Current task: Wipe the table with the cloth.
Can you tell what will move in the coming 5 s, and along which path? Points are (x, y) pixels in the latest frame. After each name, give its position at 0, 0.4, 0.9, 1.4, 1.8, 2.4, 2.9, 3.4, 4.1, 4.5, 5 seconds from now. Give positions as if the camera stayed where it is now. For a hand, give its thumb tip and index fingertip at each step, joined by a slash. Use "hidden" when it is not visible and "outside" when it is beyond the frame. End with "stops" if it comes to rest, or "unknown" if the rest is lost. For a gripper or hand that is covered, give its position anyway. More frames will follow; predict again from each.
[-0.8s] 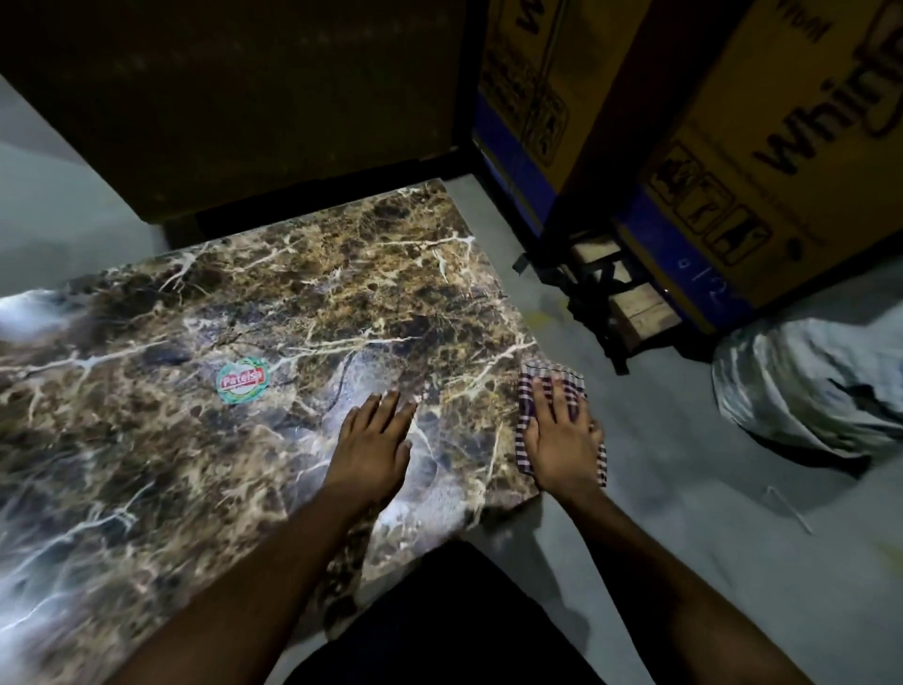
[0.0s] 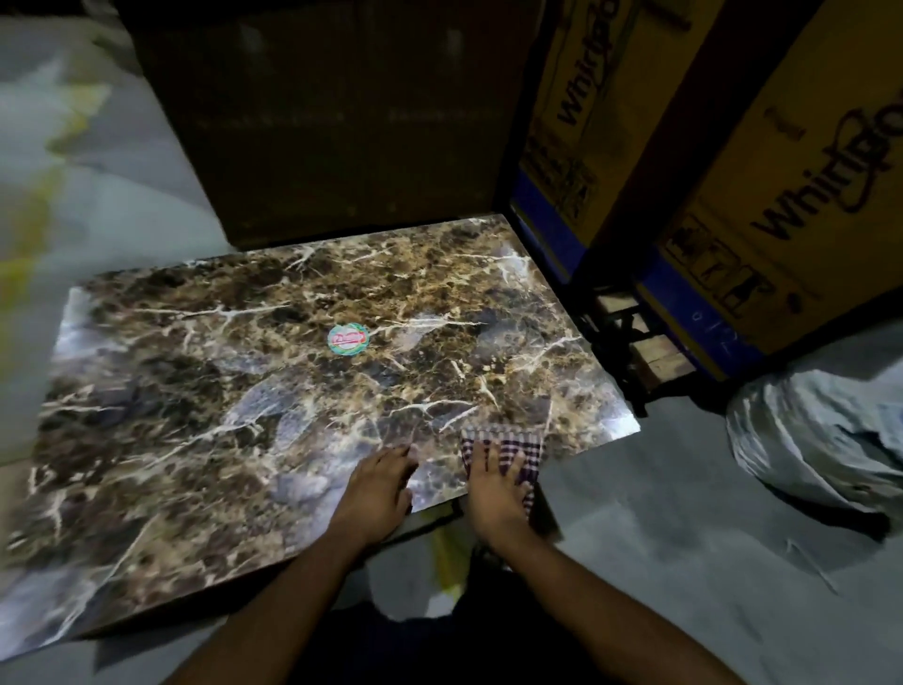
purple checkered cloth: (504, 466) (442, 483) (443, 385) (405, 297) (322, 260) (208, 238) (216, 210) (232, 178) (270, 203) (262, 243) (309, 288)
left hand: (406, 491)/(413, 465) (409, 460)/(405, 489) (411, 380)/(402, 354) (361, 290)/(364, 282) (289, 251)/(259, 228) (150, 211)/(159, 202) (152, 202)/(151, 178) (142, 182)/(125, 167) (219, 220)/(263, 256) (273, 253)/(289, 252) (325, 304)/(303, 279)
right hand: (479, 489)/(481, 442) (458, 467)/(431, 442) (470, 372)/(452, 350) (430, 272)/(412, 251) (338, 235)/(317, 216) (246, 203)/(237, 232) (267, 180)/(257, 194) (316, 165)/(305, 147) (278, 207)/(253, 144) (296, 310)/(289, 293) (282, 252)/(279, 226)

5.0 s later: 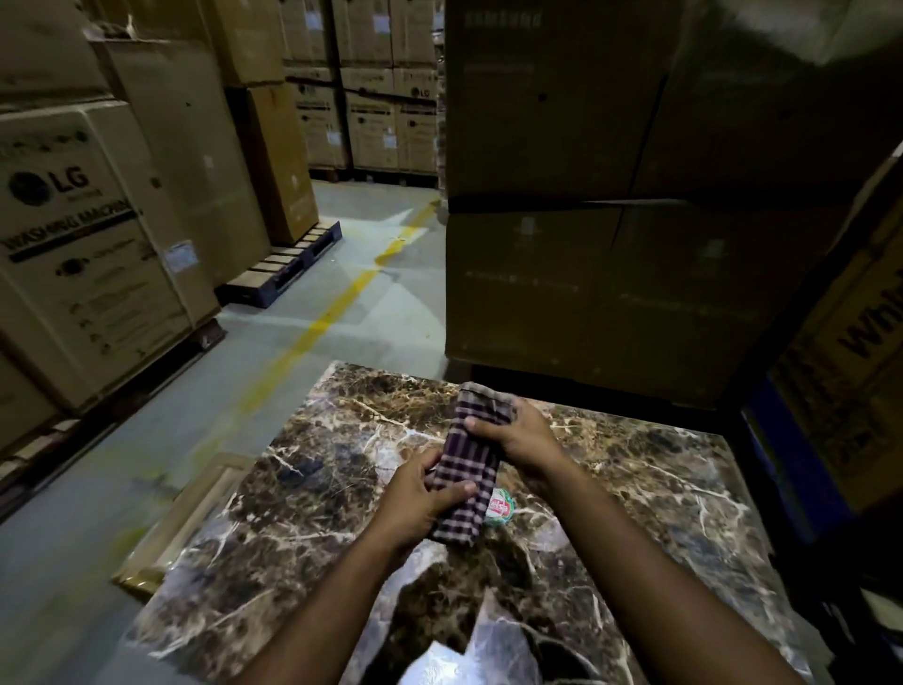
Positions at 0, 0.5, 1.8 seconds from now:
purple checkered cloth: (470, 463) (428, 464) (188, 488)
left hand: (476, 488)/(468, 453) (444, 494)/(430, 449) (173, 521)/(183, 504)
right hand: (462, 424)/(471, 398) (433, 437)/(428, 414) (200, 481)/(207, 461)

